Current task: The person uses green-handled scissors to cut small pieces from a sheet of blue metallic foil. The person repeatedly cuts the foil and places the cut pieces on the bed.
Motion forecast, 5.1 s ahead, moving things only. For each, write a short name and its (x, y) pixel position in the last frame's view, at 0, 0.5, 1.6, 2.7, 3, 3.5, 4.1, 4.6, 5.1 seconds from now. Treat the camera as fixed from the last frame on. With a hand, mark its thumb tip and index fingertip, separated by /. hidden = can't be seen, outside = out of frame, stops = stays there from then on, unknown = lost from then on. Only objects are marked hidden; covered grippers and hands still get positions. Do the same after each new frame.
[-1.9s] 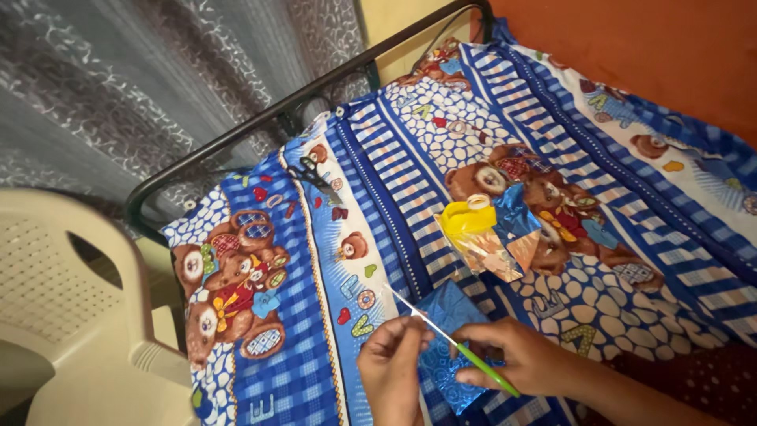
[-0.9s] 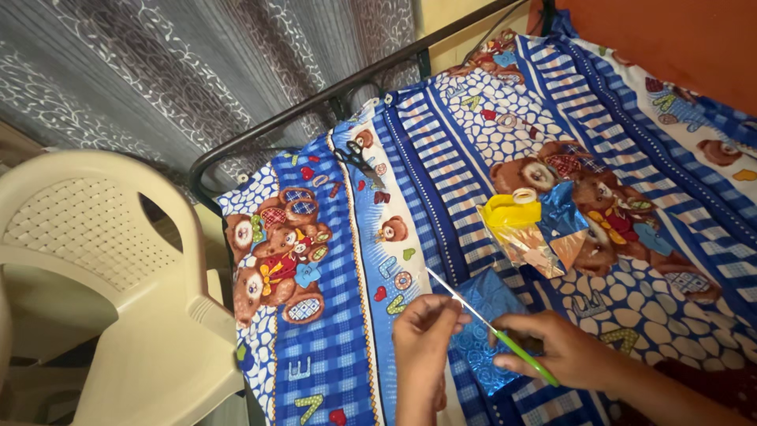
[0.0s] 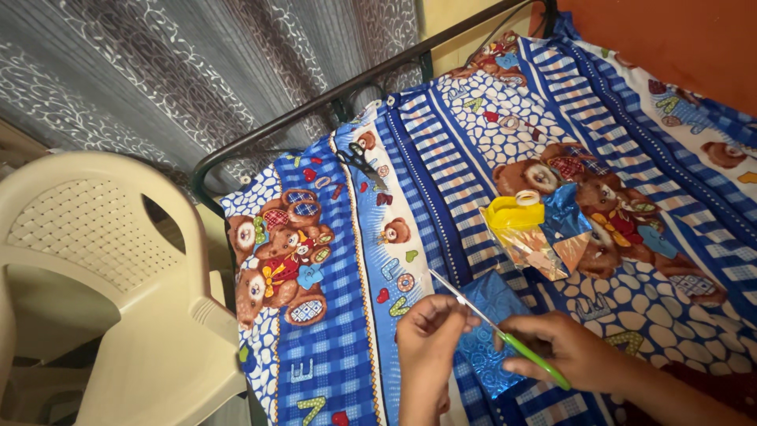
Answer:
small foil piece: (461, 301) (458, 303) (456, 298) (454, 293) (453, 294) (451, 289) (470, 294) (472, 297) (468, 300)
left hand: (462, 310)/(466, 309) (456, 309)/(458, 313) (453, 306)/(455, 306) (454, 298)/(458, 298) (452, 299)/(454, 300) (448, 295)/(452, 293) (469, 301)/(472, 304) stops

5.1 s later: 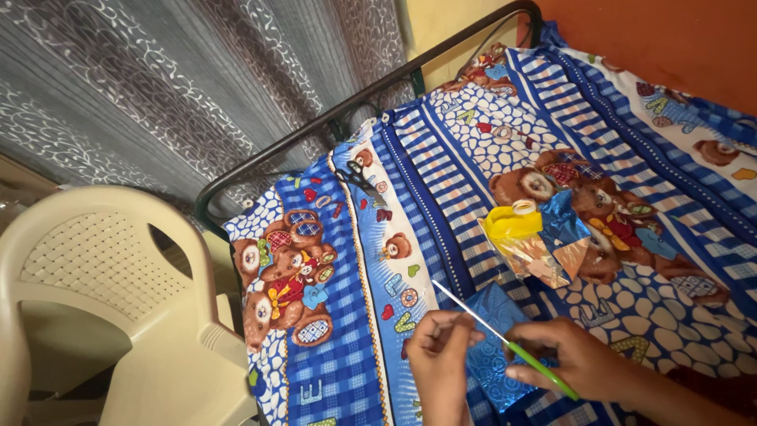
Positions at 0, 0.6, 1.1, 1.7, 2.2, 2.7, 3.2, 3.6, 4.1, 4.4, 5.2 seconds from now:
green-handled scissors: (507, 343) (510, 349) (510, 341) (507, 338) (502, 329) (499, 327) (499, 329) (514, 320) (518, 322) (529, 315) (522, 330)
small foil piece: (467, 314) (458, 321) (463, 319) (463, 317) (459, 307) (461, 298) (471, 300) (464, 306) (471, 331) (451, 311) (444, 310)
left hand: (467, 318)/(469, 318) (456, 323)/(457, 321) (463, 324)/(464, 321) (462, 321)/(463, 320) (451, 314)/(455, 309) (459, 308)/(462, 303) (470, 308)/(470, 305) (459, 313)/(464, 308) (464, 336)/(469, 333) (445, 316)/(448, 311) (435, 312)/(442, 313)
right hand: (510, 379)/(509, 362) (518, 388)/(507, 361) (517, 377)/(512, 358) (515, 369)/(511, 359) (507, 365)/(501, 342) (504, 361)/(501, 338) (499, 359)/(498, 340) (512, 351)/(535, 319) (514, 350)/(544, 338) (522, 340)/(557, 332) (525, 364)/(540, 322)

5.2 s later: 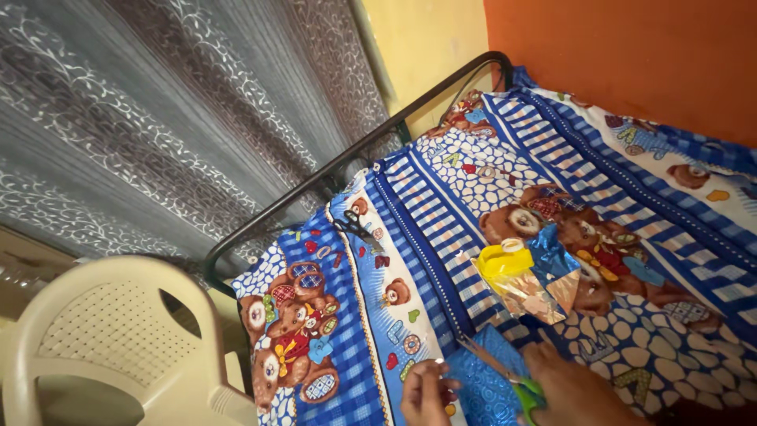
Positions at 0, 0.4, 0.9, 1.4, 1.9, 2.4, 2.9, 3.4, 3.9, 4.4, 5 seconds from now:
small foil piece: (439, 361) (494, 373) (497, 374) (498, 371) (497, 370) (499, 370) (498, 368) (498, 368) (502, 373) (504, 374) hidden
left hand: (430, 364)/(438, 365) (489, 375)/(491, 378) (494, 375)/(498, 377) (492, 370)/(496, 374) (492, 370)/(494, 373) (495, 371)/(496, 374) (496, 372)/(497, 373) (496, 370)/(495, 371) (499, 374)/(498, 377) (498, 376)/(497, 378) (493, 360)/(489, 357)
right hand: (520, 416)/(531, 370) (512, 393)/(496, 369) (509, 384)/(497, 368) (508, 377)/(496, 366) (505, 376)/(498, 365) (504, 376)/(501, 367) (508, 377)/(499, 366) (508, 375)/(502, 365) (510, 370)/(503, 366) (510, 373)/(501, 365) (572, 255)/(575, 252)

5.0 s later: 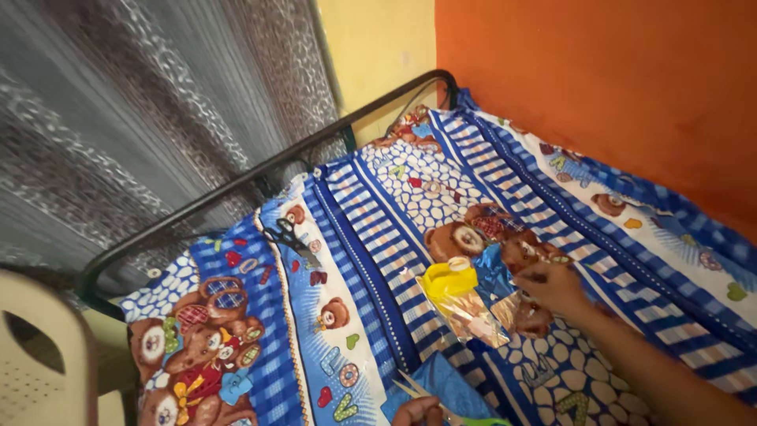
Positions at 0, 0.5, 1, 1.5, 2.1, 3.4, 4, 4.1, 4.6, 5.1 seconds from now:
small foil piece: hidden (487, 295) hidden hidden (474, 322) (485, 298) (446, 327) (432, 368) (433, 406) hidden
left hand: (436, 397)/(432, 394) (446, 387)/(442, 387) (443, 396)/(443, 392) (443, 396)/(440, 396) (446, 397)/(442, 394) (448, 399)/(444, 397) (444, 404)/(425, 387) (443, 405)/(413, 382) (441, 415)/(422, 390) (428, 424)/(415, 407)
right hand: (514, 281)/(516, 278) (493, 288)/(494, 285) (505, 290)/(498, 284) (501, 286)/(486, 279) (477, 329)/(470, 317) (487, 300)/(486, 294) (452, 335)/(449, 330) (440, 372)/(438, 370) (438, 402)/(439, 417) (447, 403)/(437, 394)

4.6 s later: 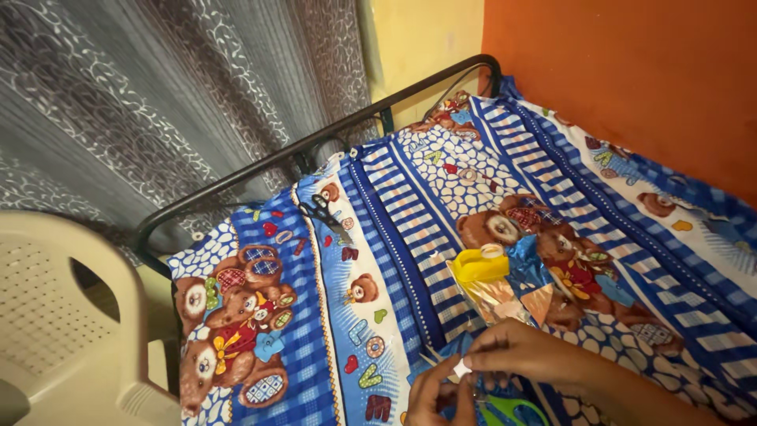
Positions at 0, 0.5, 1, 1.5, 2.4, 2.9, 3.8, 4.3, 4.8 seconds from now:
small foil piece: (457, 377) (449, 377) (442, 407) (526, 406) (494, 392) (490, 393) (495, 395) (495, 395) (516, 424)
left hand: (467, 379)/(451, 354) (454, 384)/(444, 368) (448, 415)/(436, 401) (529, 417)/(519, 406) (500, 398)/(493, 387) (485, 395)/(482, 393) (494, 399)/(492, 402) (488, 399)/(490, 398) (507, 421)/(497, 413)
right hand: (469, 362)/(468, 376) (479, 362)/(469, 355) outside (578, 420)/(551, 387) (510, 393)/(500, 392) (515, 411)/(510, 407) (514, 410)/(504, 403) (518, 413)/(509, 406) outside/(525, 421)

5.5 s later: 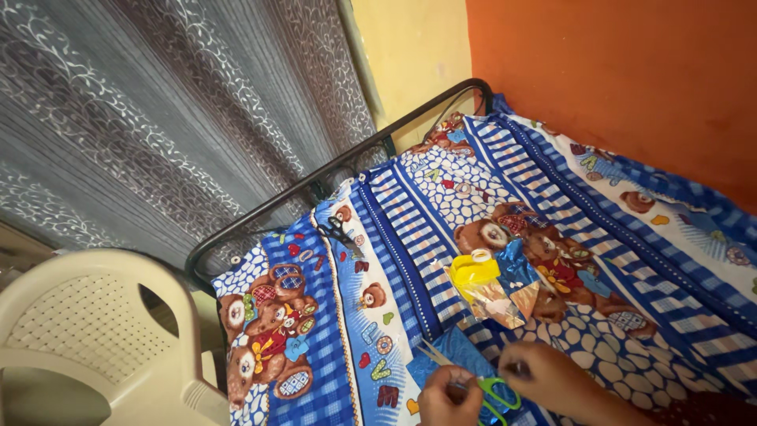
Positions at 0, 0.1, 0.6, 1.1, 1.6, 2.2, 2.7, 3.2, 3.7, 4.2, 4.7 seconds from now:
green-handled scissors: (475, 379) (475, 379) (475, 379) (475, 379) (475, 379) (475, 379) (476, 385) (482, 361) (470, 384) (468, 384) (469, 378)
small foil piece: (472, 382) (473, 381) (480, 374) (488, 371) (486, 370) (466, 365) (445, 359) (422, 357) (420, 352) (438, 356) (445, 354)
left hand: (473, 381)/(467, 376) (473, 381)/(468, 376) (479, 373)/(476, 372) (487, 375)/(482, 377) (483, 375)/(478, 367) (463, 366)/(460, 360) (442, 360)/(440, 357) (419, 361)/(415, 357) (414, 358)/(412, 354) (431, 360)/(431, 357) (443, 360)/(442, 358)
right hand: (505, 380)/(502, 370) (504, 385)/(502, 373) (488, 376)/(482, 368) (494, 374)/(490, 371) (494, 374)/(483, 361) (492, 385)/(486, 366) (517, 420)/(502, 382) (512, 395)/(488, 370) (481, 409)/(477, 398) (479, 407)/(473, 393) (479, 405)/(477, 390)

